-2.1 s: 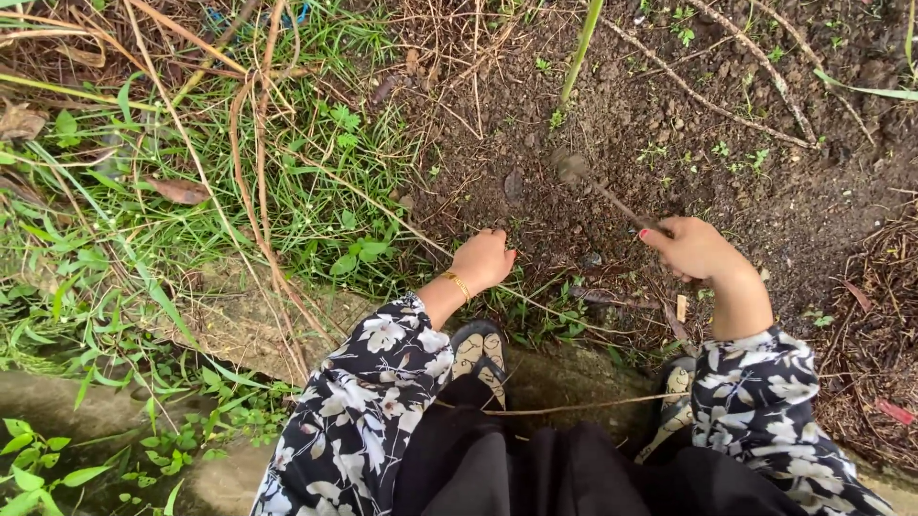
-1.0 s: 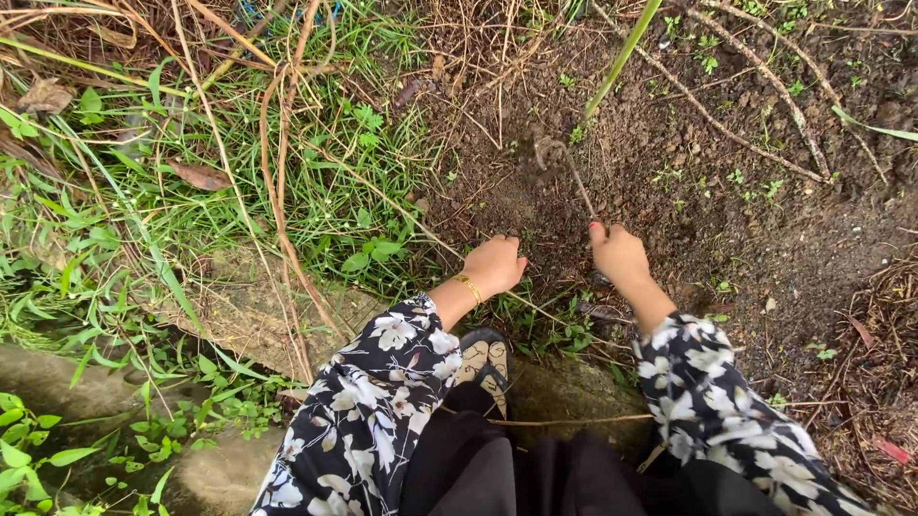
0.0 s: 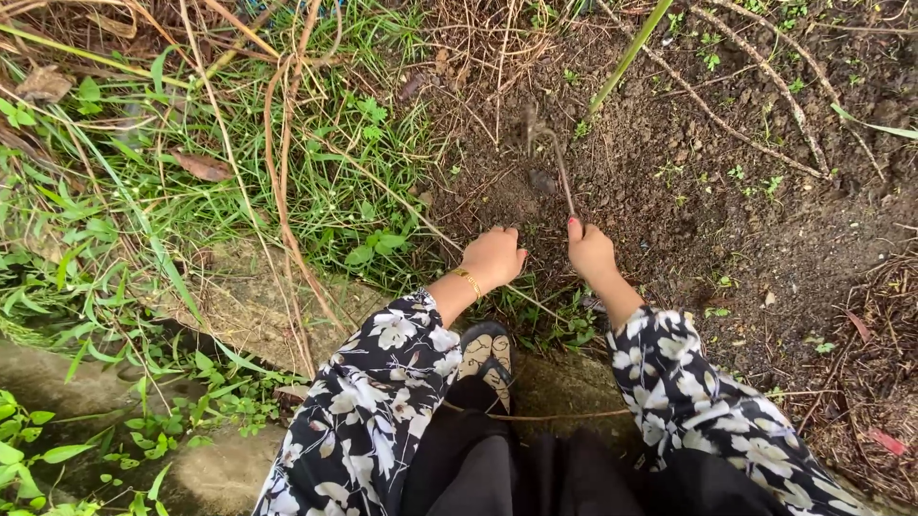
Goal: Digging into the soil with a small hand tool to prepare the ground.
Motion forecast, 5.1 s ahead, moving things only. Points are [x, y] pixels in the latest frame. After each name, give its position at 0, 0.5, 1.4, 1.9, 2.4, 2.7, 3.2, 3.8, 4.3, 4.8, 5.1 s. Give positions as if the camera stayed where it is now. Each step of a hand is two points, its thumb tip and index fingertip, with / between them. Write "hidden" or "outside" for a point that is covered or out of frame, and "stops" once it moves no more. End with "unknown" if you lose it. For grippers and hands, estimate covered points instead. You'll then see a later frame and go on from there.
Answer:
small metal hand hoe: [561, 175] [561, 182] [572, 180] [541, 147] [553, 169] [623, 209] [657, 95] [689, 126] [647, 182] [650, 151] [644, 178]
right hand: [565, 223]/[573, 239] [568, 232]/[573, 249] [576, 231]/[579, 251] [550, 185]/[547, 210] [561, 217]/[554, 240] [665, 244]/[681, 263] [694, 123]/[720, 128] [747, 151]/[772, 150] [665, 232]/[680, 222] [665, 206]/[678, 193] [682, 222]/[686, 198]

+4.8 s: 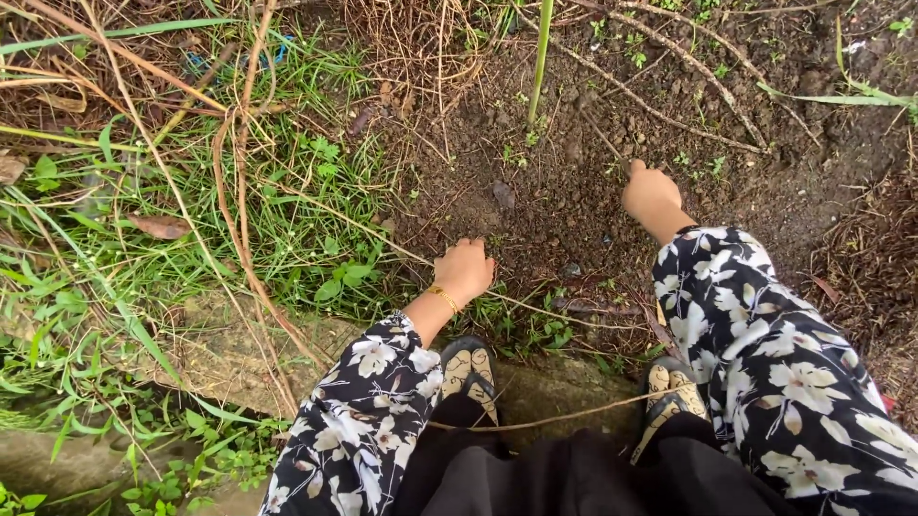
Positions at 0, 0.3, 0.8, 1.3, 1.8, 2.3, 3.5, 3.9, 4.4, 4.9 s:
small metal hand hoe: [605, 140] [603, 167] [601, 118] [606, 140] [594, 139] [573, 212] [550, 212] [551, 220] [486, 215] [545, 196]
right hand: [628, 191]/[639, 177] [645, 204]/[645, 180] [636, 158]/[642, 143] [660, 165]/[653, 144] [642, 173]/[641, 154] [575, 261]/[587, 254] [568, 251]/[575, 245] [577, 248]/[597, 238] [524, 252]/[530, 250] [581, 219]/[602, 223]

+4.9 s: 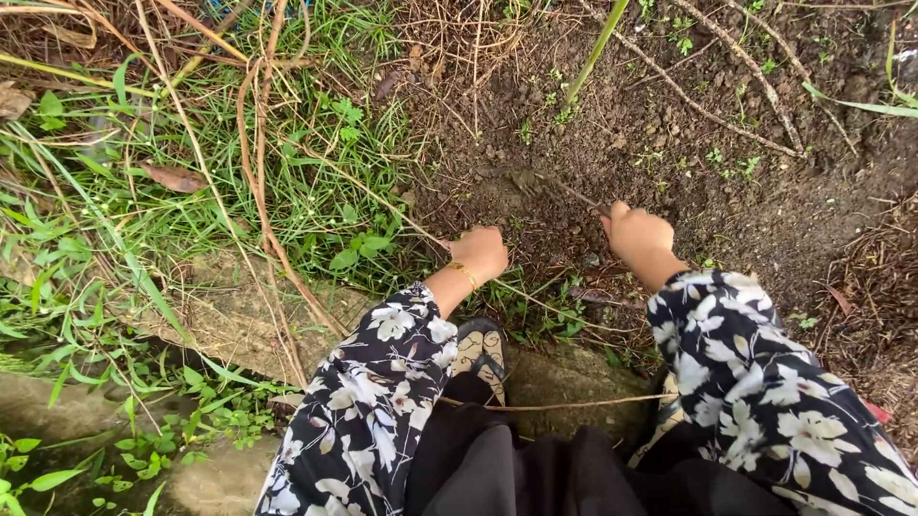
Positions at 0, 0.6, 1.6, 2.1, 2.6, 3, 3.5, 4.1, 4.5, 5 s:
small metal hand hoe: [571, 192] [608, 165] [575, 155] [553, 158] [541, 226] [602, 186] [632, 196] [625, 199] [626, 143] [664, 208]
right hand: [607, 218]/[627, 224] [631, 210]/[653, 222] [582, 197]/[595, 212] [568, 211]/[580, 225] [581, 254]/[598, 256] [646, 195]/[671, 194] [672, 203]/[714, 194] [665, 208]/[705, 202] [678, 148]/[714, 150] [670, 264]/[700, 260]

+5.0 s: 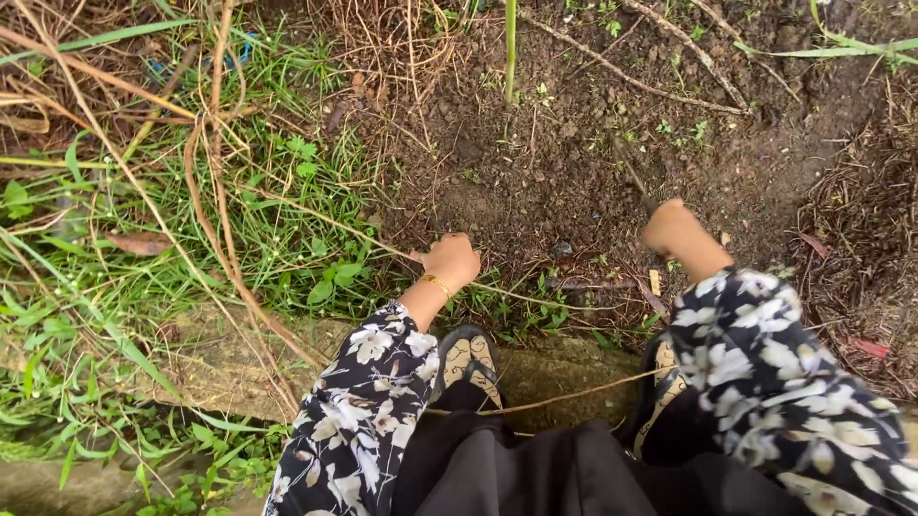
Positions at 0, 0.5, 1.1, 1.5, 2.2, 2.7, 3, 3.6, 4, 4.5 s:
small metal hand hoe: [633, 175] [570, 183] [564, 170] [558, 152] [585, 159] [589, 130] [572, 134] [599, 130] [644, 121] [678, 137]
right hand: [647, 228]/[676, 220] [576, 228]/[590, 242] [566, 209]/[586, 218] [580, 205]/[598, 205] [602, 213]/[618, 209] [606, 157]/[613, 164] [604, 166]/[606, 176] [620, 184]/[636, 185] [647, 177]/[658, 188] [667, 194]/[676, 208]

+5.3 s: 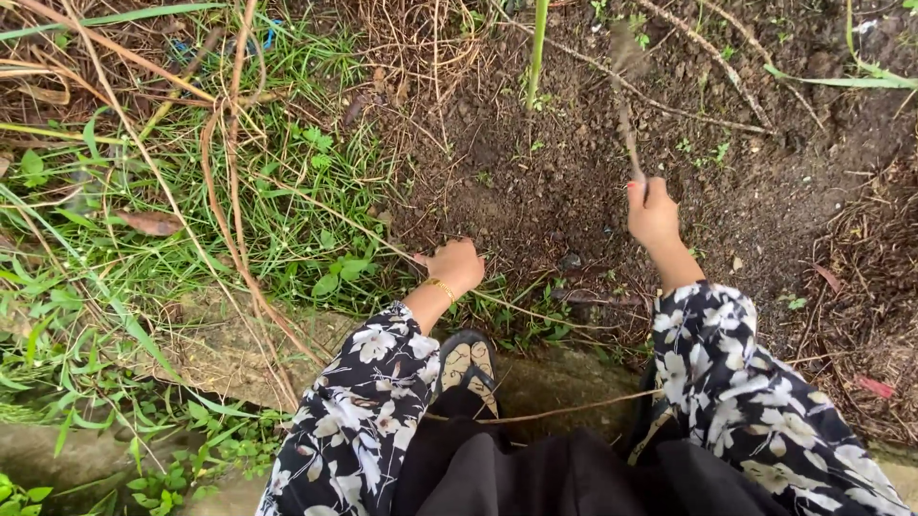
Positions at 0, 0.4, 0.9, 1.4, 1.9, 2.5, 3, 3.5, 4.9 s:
small metal hand hoe: [628, 132] [600, 150] [610, 145] [577, 182] [584, 202] [557, 176] [555, 163] [510, 192] [615, 52]
left hand: [482, 259]/[466, 251] [480, 262]/[464, 253] [478, 258]/[463, 252] [480, 255]/[465, 247] [481, 251]/[465, 245] [479, 249]/[467, 242] [480, 251]/[465, 243] [484, 246]/[468, 242] [490, 240]/[480, 234]
right hand: [628, 182]/[637, 188] [618, 179]/[629, 192] [637, 185]/[653, 196] [590, 220]/[595, 239] [584, 242]/[592, 245] [582, 196]/[576, 202] [580, 171]/[567, 178] [533, 227]/[546, 217] [650, 44]/[693, 54]

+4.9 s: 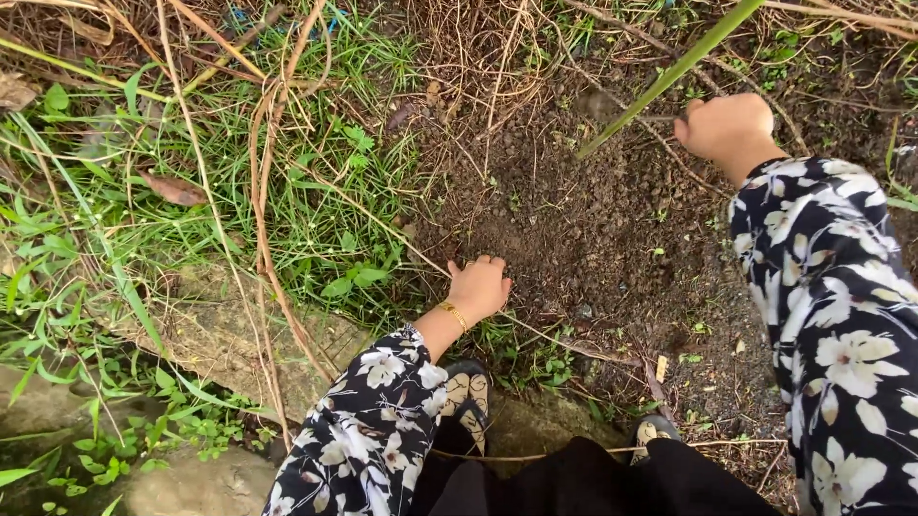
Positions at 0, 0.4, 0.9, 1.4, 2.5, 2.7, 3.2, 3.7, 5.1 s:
small metal hand hoe: [645, 119] [654, 140] [661, 218] [685, 337] outside [879, 441] [870, 460] outside outside
long thin dry stick: [628, 450] [628, 450] [628, 450] [628, 450] [628, 450] [628, 450] [657, 406] [688, 360] [660, 348]
left hand: [505, 281]/[495, 274] [506, 276]/[497, 265] [509, 281]/[500, 269] [529, 296]/[523, 282] [642, 449]/[619, 408] [657, 405]/[623, 386] [634, 413]/[628, 408] [693, 364]/[690, 351] [648, 347]/[656, 335]
right hand: [679, 117]/[720, 131] [695, 149]/[741, 158] [654, 281]/[663, 287] [656, 350]/[663, 363] [897, 510]/outside [868, 475]/[865, 488] [841, 501]/[841, 515] outside outside

